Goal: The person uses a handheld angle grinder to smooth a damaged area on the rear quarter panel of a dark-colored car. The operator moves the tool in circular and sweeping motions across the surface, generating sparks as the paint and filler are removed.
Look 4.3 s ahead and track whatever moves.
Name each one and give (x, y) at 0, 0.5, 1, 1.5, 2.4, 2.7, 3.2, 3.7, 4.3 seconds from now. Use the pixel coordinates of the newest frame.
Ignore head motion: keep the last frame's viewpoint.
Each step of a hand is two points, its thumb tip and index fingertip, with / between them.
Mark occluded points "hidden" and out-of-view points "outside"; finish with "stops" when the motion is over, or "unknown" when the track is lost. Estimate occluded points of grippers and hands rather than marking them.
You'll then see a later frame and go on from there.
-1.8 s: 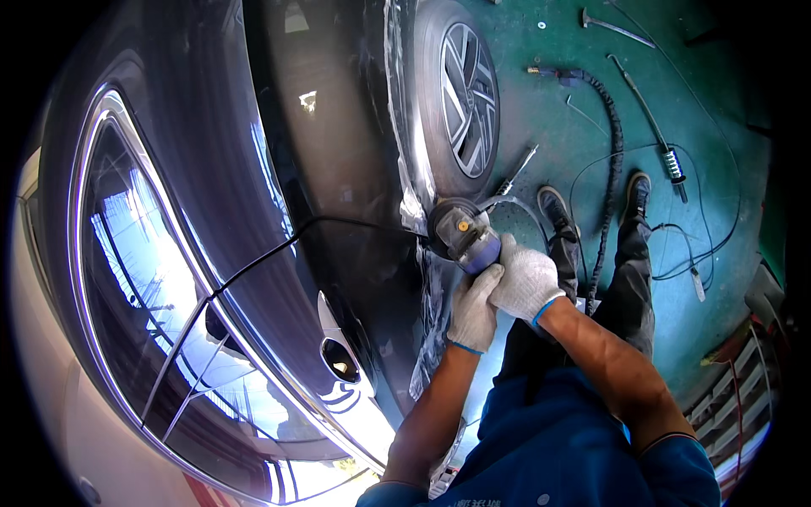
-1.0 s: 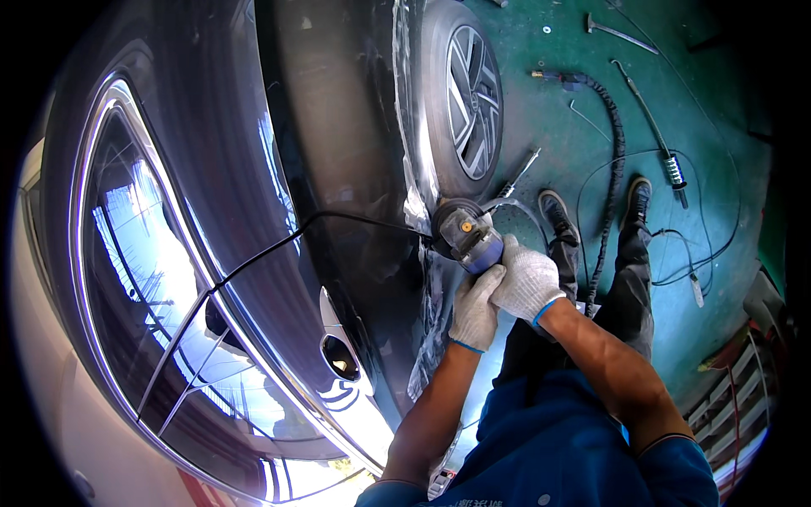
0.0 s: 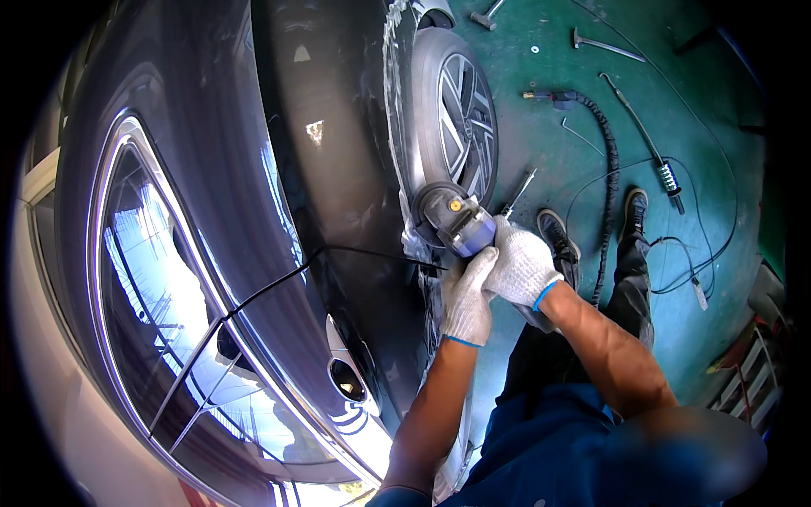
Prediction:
blue and grey angle grinder: (471, 233) (465, 215) (467, 235) (469, 241) (471, 243) (470, 227) (467, 211) (464, 181) (465, 178)
left hand: (487, 252)/(486, 237) (482, 236)/(484, 219) (490, 250)/(481, 229) (491, 257)/(484, 237) (489, 261)/(485, 245) (489, 244)/(484, 228) (486, 226)/(482, 211) (486, 197)/(475, 181) (481, 188)/(477, 179)
right hand: (483, 258)/(496, 235) (485, 243)/(495, 219) (487, 259)/(498, 234) (491, 263)/(500, 238) (490, 268)/(500, 243) (487, 251)/(500, 228) (484, 236)/(495, 213) (475, 208)/(488, 187) (480, 208)/(486, 182)

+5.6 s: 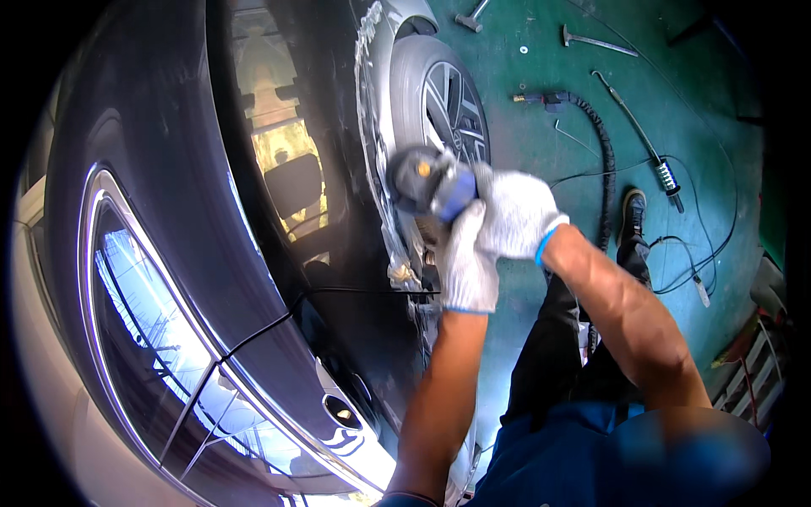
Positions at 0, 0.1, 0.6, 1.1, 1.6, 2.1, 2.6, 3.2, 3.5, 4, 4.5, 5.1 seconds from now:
blue and grey angle grinder: (452, 193) (454, 204) (460, 243) (461, 227) (454, 210) (465, 260) (464, 255) (468, 257) (458, 195) (460, 205) (465, 260) (466, 276)
left hand: (477, 204)/(462, 181) (481, 213)/(458, 187) (476, 253)/(474, 238) (476, 242)/(474, 223) (476, 227)/(468, 204) (480, 272)/(476, 255) (483, 272)/(479, 257) (484, 270)/(478, 259) (476, 210)/(467, 198) (478, 213)/(470, 205) (485, 270)/(476, 259) (486, 291)/(481, 277)
right hand: (477, 209)/(485, 188) (478, 218)/(488, 198) (482, 270)/(491, 242) (475, 255)/(485, 229) (472, 235)/(486, 213) (479, 291)/(487, 256) (478, 287)/(490, 255) (483, 300)/(487, 261) (470, 241)/(470, 210) (468, 243)/(471, 214) (482, 291)/(487, 259) (484, 305)/(493, 278)

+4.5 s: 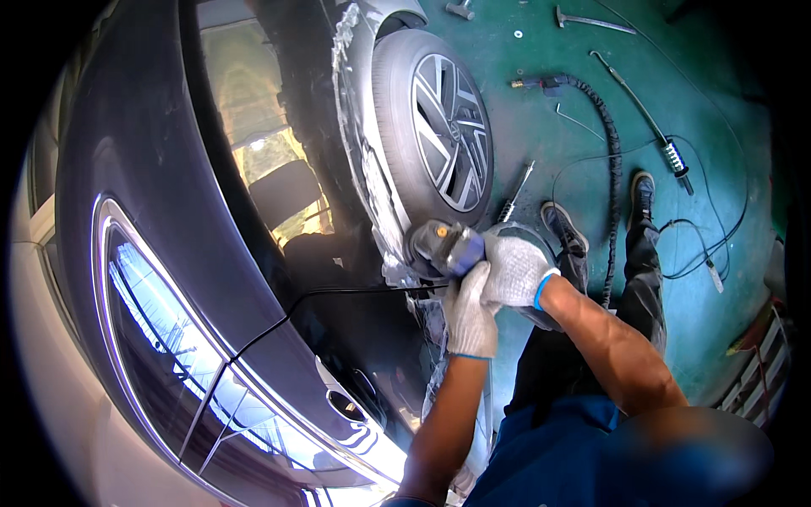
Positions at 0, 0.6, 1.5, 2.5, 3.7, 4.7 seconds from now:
blue and grey angle grinder: (463, 252) (465, 268) (458, 216) (434, 180) (442, 218) (444, 200)
left hand: (482, 263)/(475, 251) (484, 283)/(481, 268) (472, 230)/(468, 218) (455, 200)/(445, 182) (463, 237)/(456, 218) (468, 208)/(449, 200)
right hand: (481, 283)/(486, 250) (484, 297)/(493, 269) (468, 250)/(476, 220) (452, 217)/(462, 193) (463, 252)/(477, 219) (454, 241)/(450, 194)

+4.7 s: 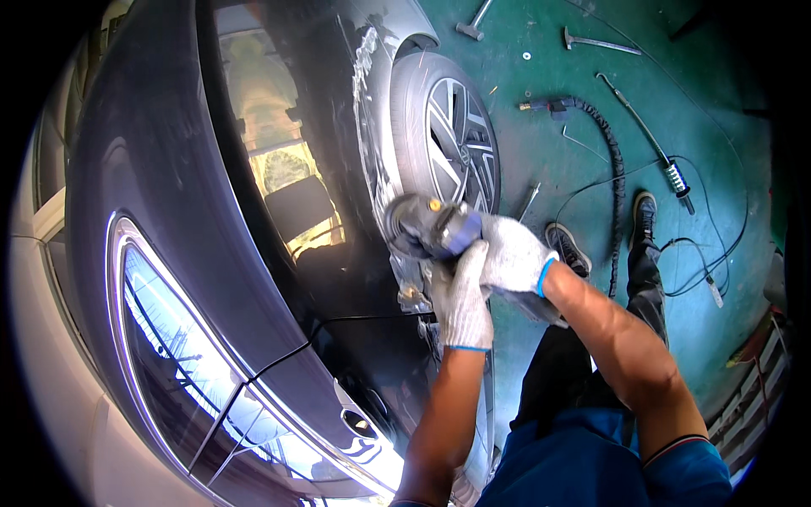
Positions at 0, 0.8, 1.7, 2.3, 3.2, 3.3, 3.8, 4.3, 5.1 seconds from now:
blue and grey angle grinder: (457, 232) (456, 214) (456, 273) (457, 200) (455, 194) (455, 188) (451, 172) stops
left hand: (481, 242)/(462, 231) (469, 220)/(447, 208) (477, 291)/(459, 282) (472, 221)/(454, 198) (470, 208)/(460, 189) (469, 205)/(459, 186) (463, 190)/(462, 170) (462, 180)/(461, 163) (461, 183)/(460, 164)
right hand: (466, 270)/(462, 225) (468, 256)/(462, 216) (461, 307)/(453, 273) (460, 235)/(459, 206) (460, 223)/(464, 194) (458, 219)/(462, 190) (461, 204)/(470, 178) (461, 186)/(473, 168) (464, 188)/(475, 161)

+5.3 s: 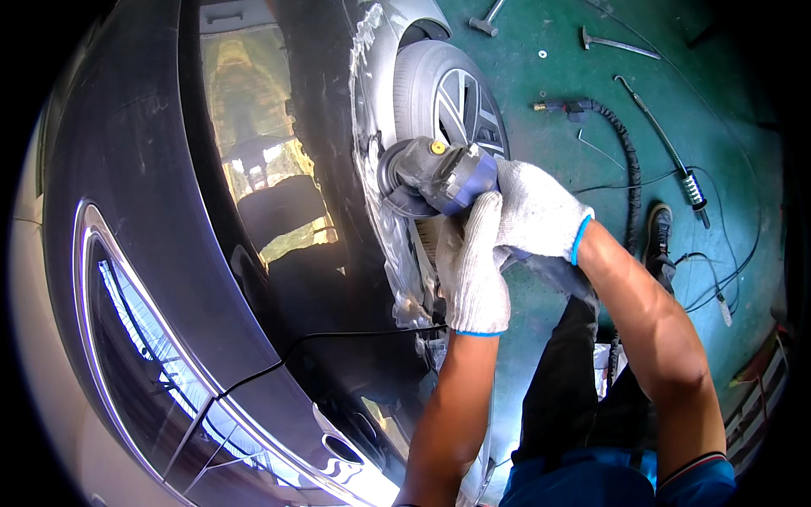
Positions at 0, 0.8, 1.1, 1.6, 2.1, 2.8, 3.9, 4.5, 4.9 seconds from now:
blue and grey angle grinder: (468, 181) (464, 191) (467, 190) (464, 168) (469, 167) (473, 240) (469, 225) (453, 167) (457, 182)
left hand: (482, 198)/(476, 180) (477, 203)/(475, 182) (484, 198)/(479, 174) (482, 196)/(479, 172) (478, 198)/(477, 178) (492, 245)/(472, 229) (486, 246)/(478, 232) (480, 195)/(465, 178) (483, 207)/(464, 190)
right hand: (471, 223)/(483, 197) (476, 212)/(491, 192) (484, 207)/(496, 184) (489, 200)/(498, 174) (475, 217)/(484, 194) (468, 272)/(466, 237) (475, 267)/(480, 229) (457, 213)/(454, 173) (454, 225)/(449, 182)

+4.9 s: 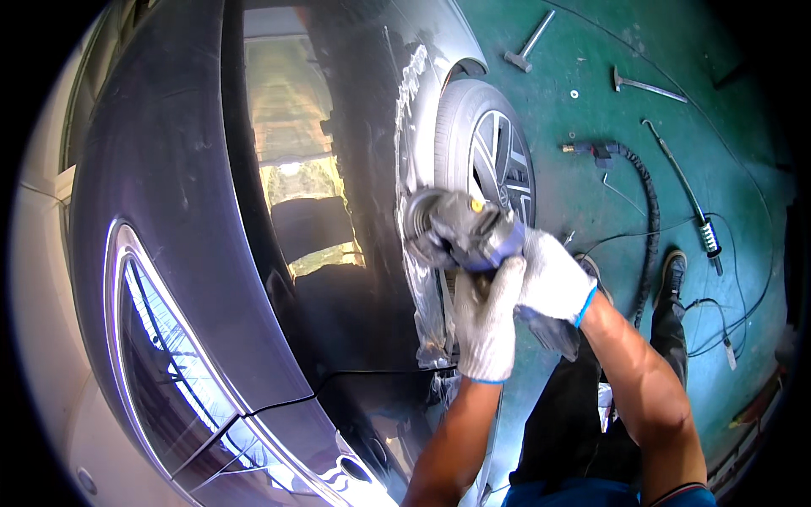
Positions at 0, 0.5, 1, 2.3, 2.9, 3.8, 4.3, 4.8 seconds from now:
blue and grey angle grinder: (489, 241) (477, 246) (468, 210) (510, 325) (624, 315) (506, 353) (499, 352) (499, 318)
left hand: (511, 268)/(495, 247) (498, 266)/(485, 249) (485, 221)/(485, 227) (520, 355)/(514, 327) (423, 284)/(401, 226) (518, 377)/(516, 354) (516, 366)/(512, 343) (516, 346)/(512, 325)
right hand: (483, 283)/(482, 239) (474, 289)/(474, 250) (465, 240)/(457, 221) (509, 367)/(511, 316) (607, 358)/(608, 332) (496, 388)/(502, 347) (493, 384)/(492, 341) (494, 361)/(491, 325)

